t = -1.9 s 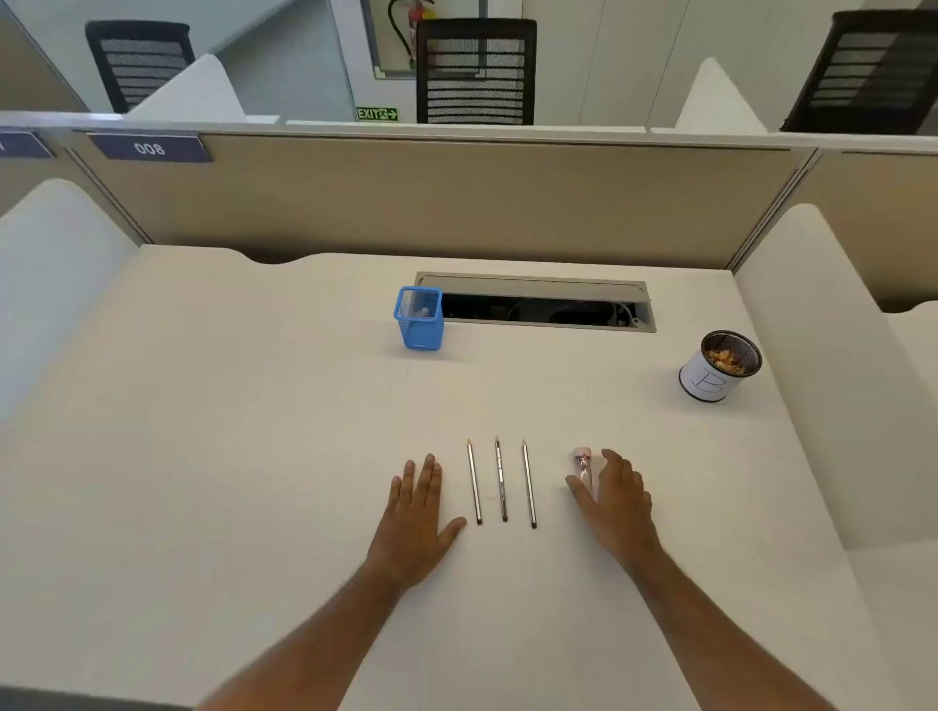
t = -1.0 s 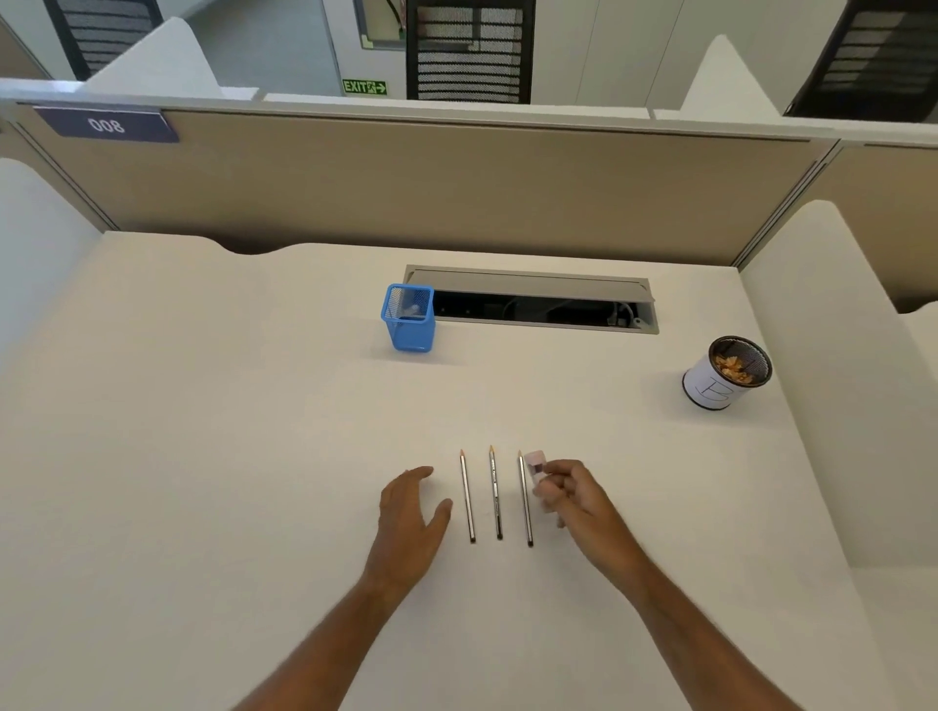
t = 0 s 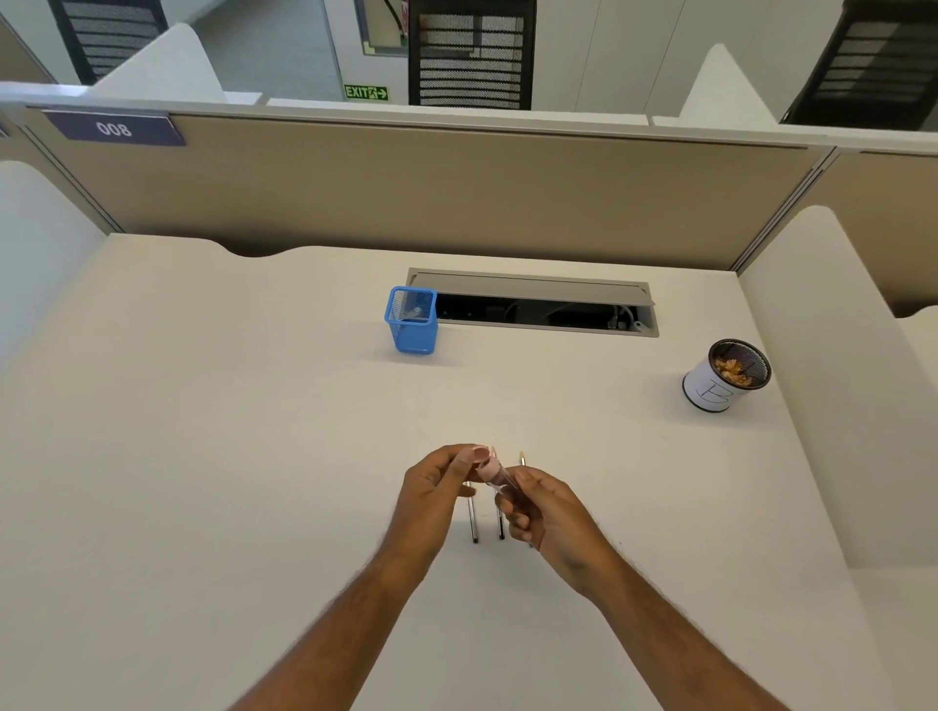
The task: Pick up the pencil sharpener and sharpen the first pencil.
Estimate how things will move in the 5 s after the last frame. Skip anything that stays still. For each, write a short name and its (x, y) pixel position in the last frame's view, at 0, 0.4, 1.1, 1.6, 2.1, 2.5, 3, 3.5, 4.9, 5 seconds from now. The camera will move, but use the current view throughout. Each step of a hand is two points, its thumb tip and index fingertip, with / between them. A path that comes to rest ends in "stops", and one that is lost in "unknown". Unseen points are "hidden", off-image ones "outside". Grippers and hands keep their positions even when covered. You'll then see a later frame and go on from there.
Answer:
clear pencil sharpener with pink cap: (498, 474) (507, 475) (463, 479) (462, 471) (457, 461) (465, 464) (461, 468) (463, 462) (455, 469) (454, 467)
silver and black pencil: (523, 462) (523, 462) (527, 498) (536, 495) (559, 474) (554, 473) (543, 479) (546, 473) (537, 485) (538, 482)
left hand: (466, 445)/(487, 445) (506, 471)/(517, 457) (478, 482)/(468, 467) (466, 480)/(465, 458) (457, 467)/(455, 448) (466, 467)/(466, 446) (462, 474)/(464, 453) (463, 465)/(468, 442) (455, 471)/(462, 449) (455, 469)/(462, 448)
right hand: (516, 471)/(490, 481) (508, 476)/(487, 481) (524, 505)/(549, 517) (541, 509)/(557, 519) (581, 486)/(576, 486) (573, 482)/(569, 477) (567, 474)/(556, 487) (568, 484)/(566, 479) (566, 474)/(549, 501) (570, 476)/(551, 488)

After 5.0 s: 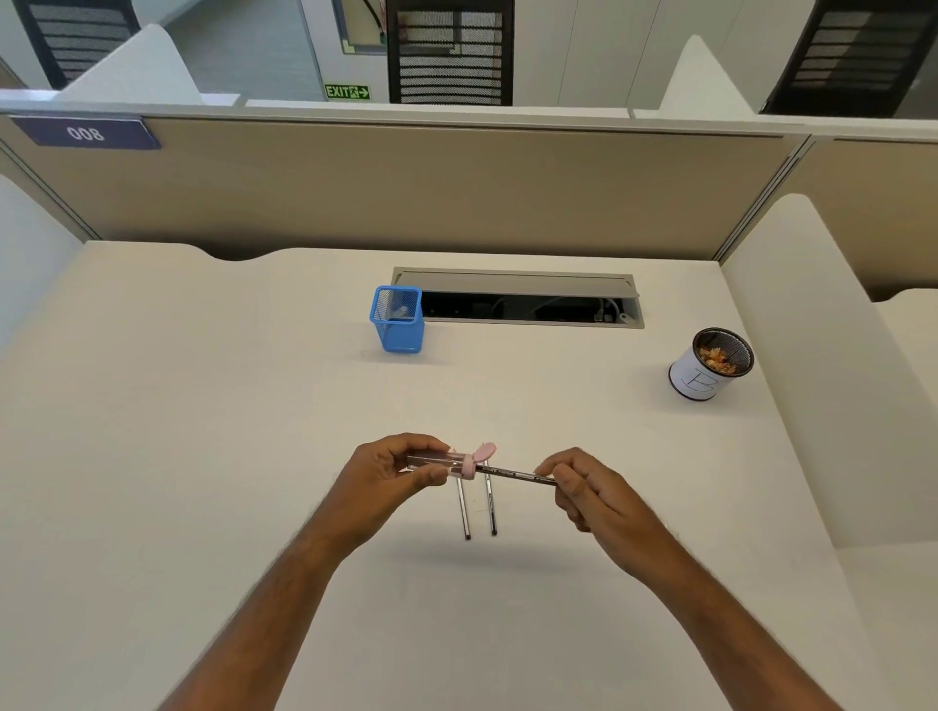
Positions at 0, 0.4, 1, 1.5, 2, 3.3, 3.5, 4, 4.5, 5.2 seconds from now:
right hand: (558, 468)/(540, 481) (555, 479)/(545, 473) (563, 472)/(558, 465) (568, 457)/(559, 488) (566, 472)/(561, 463) (568, 471)/(563, 502) (561, 477)/(545, 465) (567, 470)/(555, 480) (560, 476)/(553, 458) (565, 468)/(548, 467)

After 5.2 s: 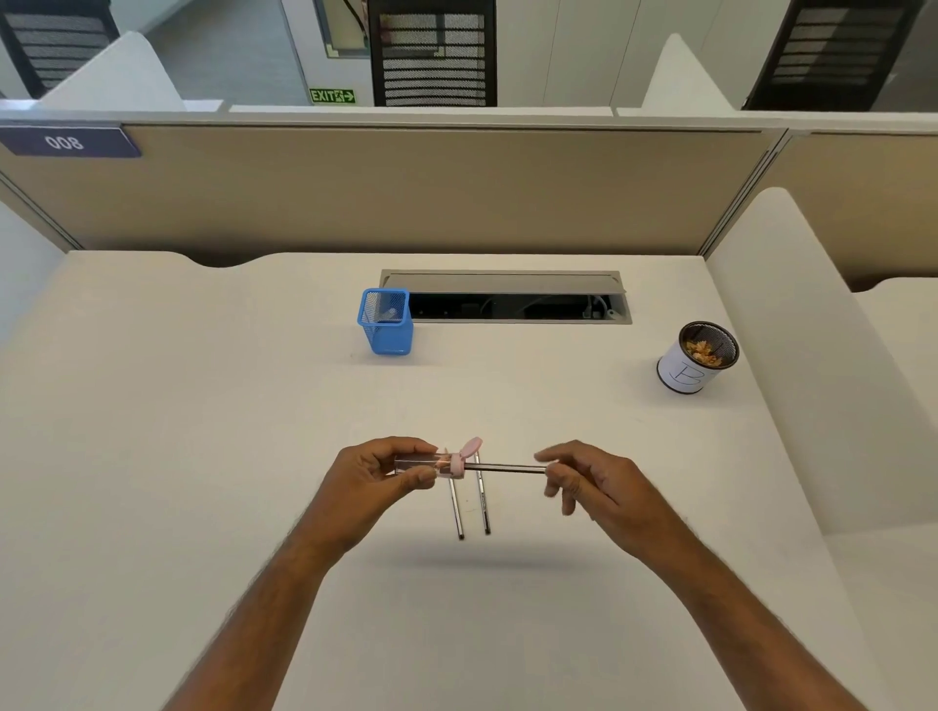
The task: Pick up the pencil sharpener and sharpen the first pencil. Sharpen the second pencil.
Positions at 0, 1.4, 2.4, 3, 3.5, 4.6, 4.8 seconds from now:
clear pencil sharpener with pink cap: (431, 465) (418, 467) (430, 475) (428, 480) (430, 490) (420, 490) (422, 491)
silver and black pencil: (514, 468) (543, 501) (546, 479) (540, 474) stops
silver and black pencil: (482, 490) (482, 490) (482, 490) (482, 490) (482, 490) (491, 490) (501, 508)
left hand: (430, 473)/(433, 450) (418, 480)/(424, 452) (431, 486)/(431, 460) (432, 484)/(430, 458) (430, 499)/(428, 469) stops
right hand: (554, 464)/(537, 463) (569, 493)/(567, 529) (551, 494)/(565, 505) (544, 491)/(562, 502) (545, 517)/(568, 529) (501, 510)/(516, 514) (520, 524)/(526, 524)

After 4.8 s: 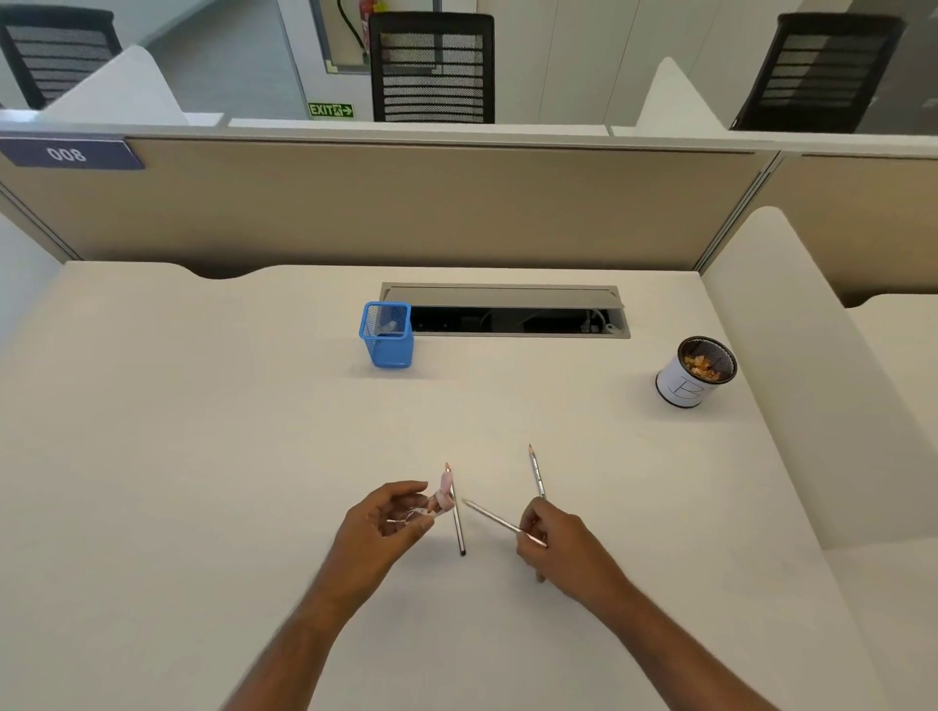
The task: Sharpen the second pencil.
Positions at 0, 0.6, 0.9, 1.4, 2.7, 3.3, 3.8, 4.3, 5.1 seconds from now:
clear pencil sharpener with pink cap: (425, 507) (438, 503) (445, 520) (434, 514) (427, 498) (428, 506) (423, 507) (430, 509) (433, 514)
silver and black pencil: (507, 525) (536, 516) (541, 528) (531, 529) (527, 517) (523, 525) (522, 524) (525, 533) (529, 539)
left hand: (430, 516)/(426, 487) (438, 505)/(443, 483) (445, 525)/(450, 497) (438, 522)/(432, 494) (427, 505)/(423, 482) (437, 511)/(424, 486) (424, 511)/(420, 486) (435, 516)/(426, 491) (436, 520)/(432, 498)
right hand: (524, 540)/(529, 541) (560, 515)/(556, 511) (558, 523)/(552, 517) (560, 508)/(550, 518) (564, 505)/(548, 470) (572, 495)/(565, 525) (561, 519)/(550, 507) (573, 508)/(544, 506) (566, 515)/(542, 513)

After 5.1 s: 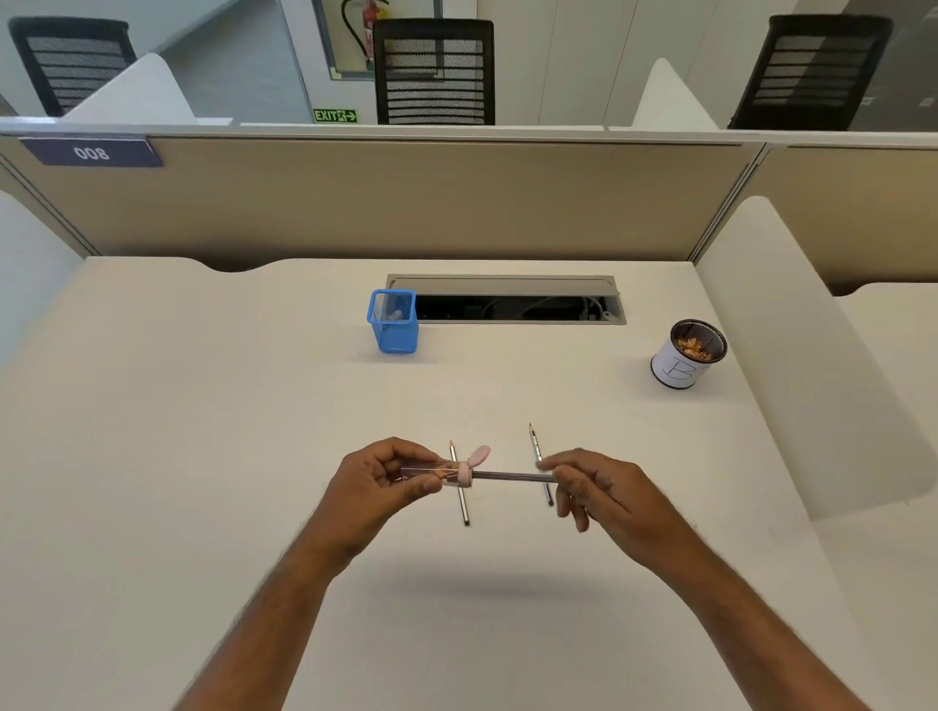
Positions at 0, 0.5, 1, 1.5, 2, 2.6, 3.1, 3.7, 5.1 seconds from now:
clear pencil sharpener with pink cap: (438, 474) (435, 470) (439, 467) (446, 473) (440, 469) (435, 474) (431, 471) (429, 468) (411, 475)
left hand: (440, 479)/(437, 458) (440, 474)/(432, 455) (443, 471)/(435, 451) (450, 476)/(444, 456) (440, 470)/(436, 452) (435, 479)/(432, 461) (434, 476)/(430, 458) (430, 473)/(427, 454) (416, 482)/(411, 459)
right hand: (560, 468)/(539, 470) (557, 474)/(553, 476) (556, 476)/(546, 445) (571, 458)/(564, 481) (564, 474)/(557, 461) (561, 462)/(546, 486) (559, 477)/(551, 477) (551, 483)/(541, 464) (558, 491)/(549, 514)

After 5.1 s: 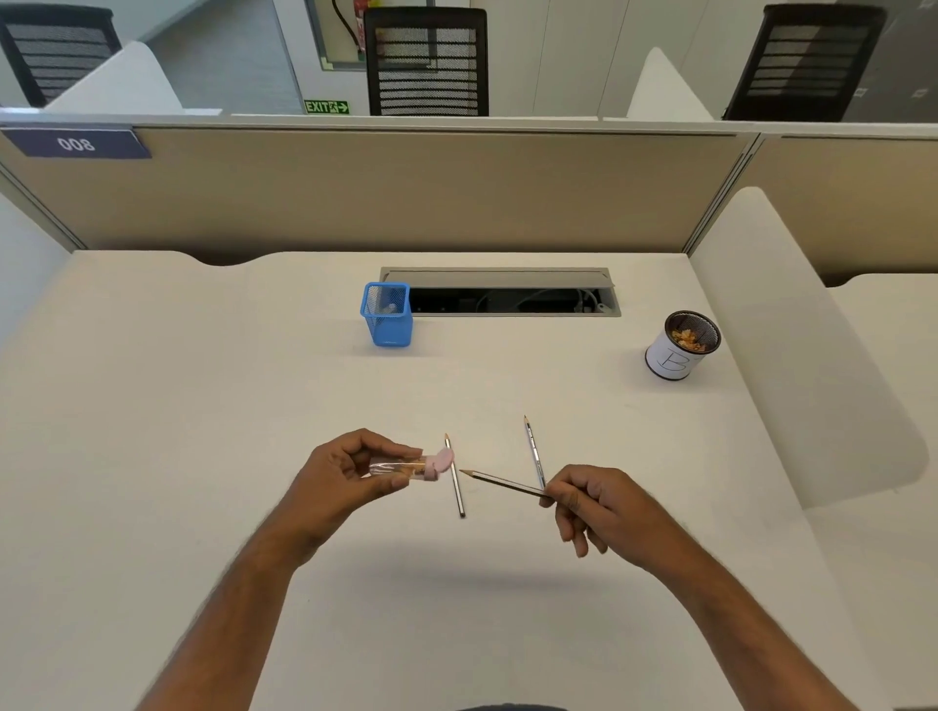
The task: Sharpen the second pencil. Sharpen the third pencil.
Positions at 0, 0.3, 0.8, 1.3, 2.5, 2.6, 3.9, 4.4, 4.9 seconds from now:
clear pencil sharpener with pink cap: (406, 468) (394, 471) (389, 484) (385, 484) (394, 482) (396, 485) (404, 484) (410, 478) (414, 479)
silver and black pencil: (516, 485) (533, 486) (518, 478) (514, 467) (509, 457) stops
silver and black pencil: (454, 475) (454, 475) (454, 475) (454, 475) (454, 475) (454, 475) (503, 483) stops
left hand: (411, 475)/(406, 452) (398, 480)/(391, 463) (395, 490)/(389, 477) (389, 490)/(383, 481) (398, 482)/(394, 478) (401, 485)/(396, 481) (405, 496)/(403, 473) (420, 483)/(411, 461) (419, 481)/(412, 457)
right hand: (553, 483)/(544, 506) (559, 493)/(553, 513) (519, 500)/(531, 512) (514, 478)/(531, 485) (507, 470)/(526, 478) (504, 469)/(523, 477) (534, 500)/(527, 497) (548, 485)/(537, 479) (541, 484)/(533, 470)

